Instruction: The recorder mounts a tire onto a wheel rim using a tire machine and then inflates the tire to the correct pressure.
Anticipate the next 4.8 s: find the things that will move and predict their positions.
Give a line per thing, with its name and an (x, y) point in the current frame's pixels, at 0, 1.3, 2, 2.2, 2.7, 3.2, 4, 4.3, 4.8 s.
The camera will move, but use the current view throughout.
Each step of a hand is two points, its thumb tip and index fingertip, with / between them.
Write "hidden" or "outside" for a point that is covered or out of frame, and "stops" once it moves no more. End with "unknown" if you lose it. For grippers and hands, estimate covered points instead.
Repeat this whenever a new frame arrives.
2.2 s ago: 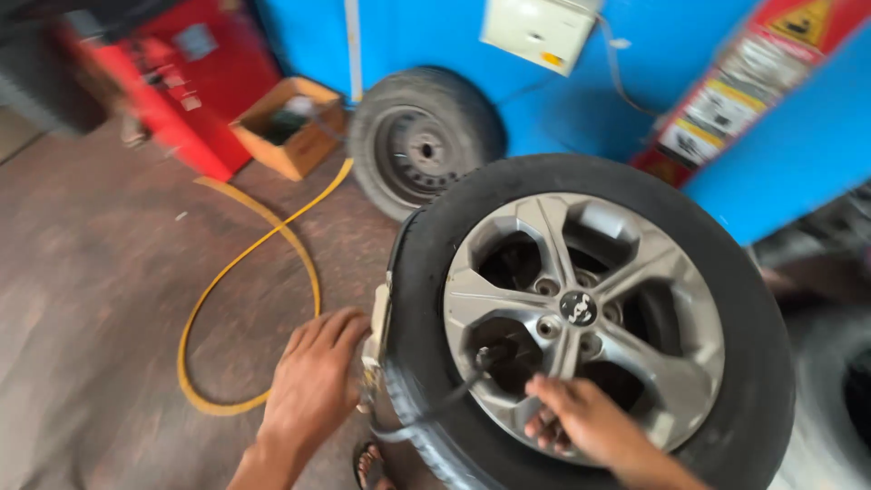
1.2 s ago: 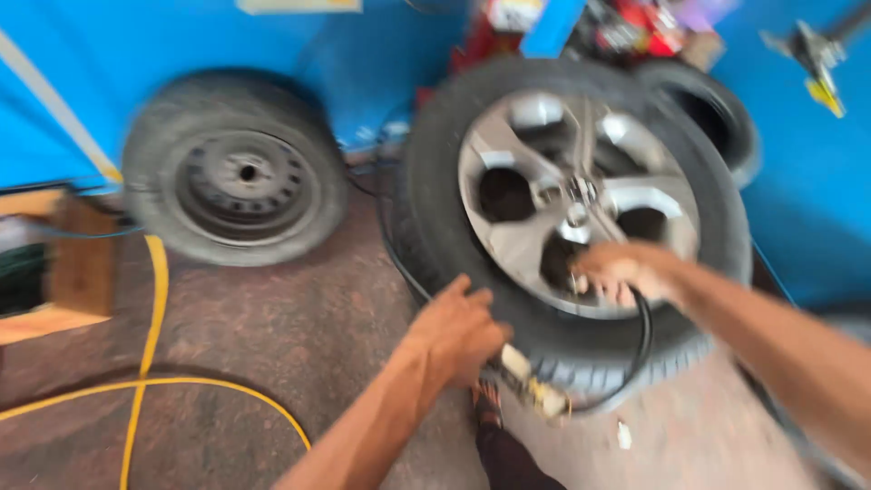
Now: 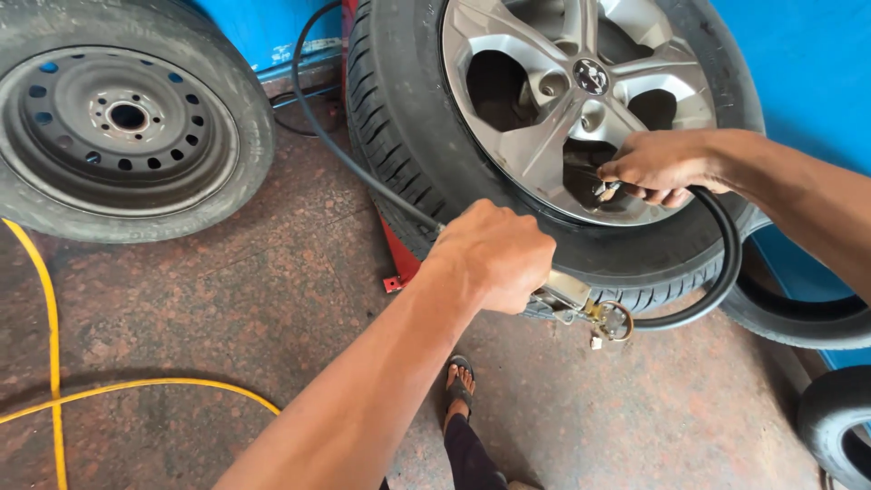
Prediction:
left hand: (512, 284)/(511, 282) (510, 283)/(511, 276) (508, 281)/(509, 274) (509, 280)/(509, 274) (508, 279)/(507, 274) (506, 280)/(504, 273) (495, 283)/(484, 277) stops
right hand: (597, 173)/(632, 189) (588, 176)/(625, 192) (586, 178)/(625, 186) (586, 178)/(625, 185) (585, 178)/(623, 184) (581, 182)/(620, 187) (583, 186)/(610, 209) (583, 190)/(610, 202) (579, 193)/(606, 205)

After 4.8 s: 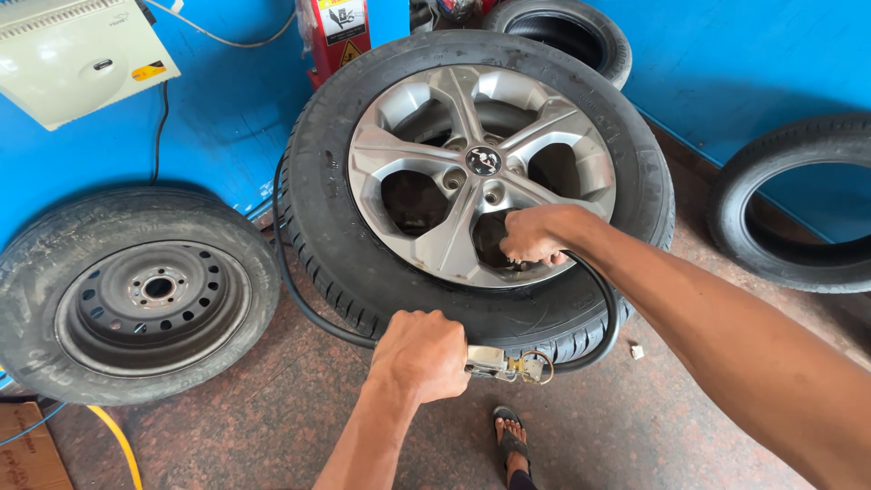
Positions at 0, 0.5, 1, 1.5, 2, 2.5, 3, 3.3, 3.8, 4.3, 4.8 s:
right hand: (512, 250)/(536, 255) (512, 250)/(535, 255) (512, 251)/(533, 253) (510, 251)/(533, 255) (512, 253)/(533, 255) (511, 256)/(530, 263) (512, 260)/(524, 271) (520, 266)/(527, 272) (518, 259)/(518, 272) (504, 254)/(519, 268) (501, 251)/(517, 270)

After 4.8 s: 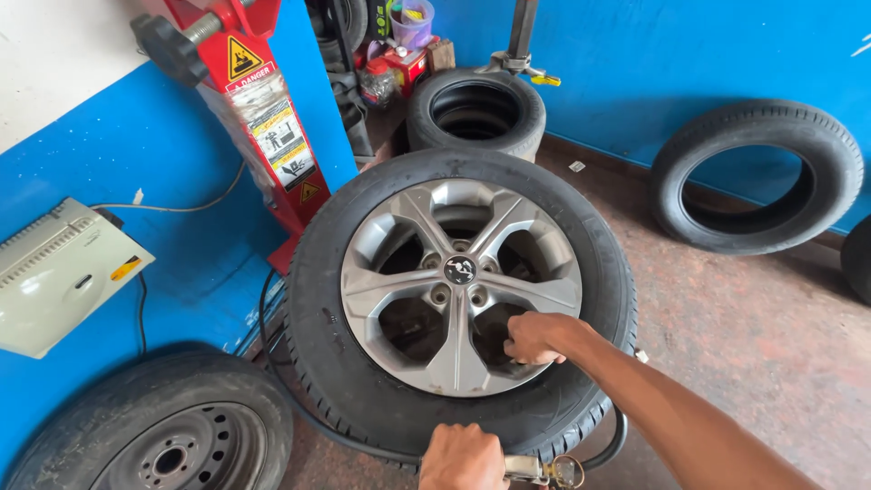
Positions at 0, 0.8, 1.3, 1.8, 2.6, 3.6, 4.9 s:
right hand: (507, 350)/(527, 359) (506, 350)/(531, 362) (506, 356)/(528, 362) (509, 358)/(528, 365) (510, 357)/(531, 364) (515, 369)/(510, 356) (524, 365)/(518, 357)

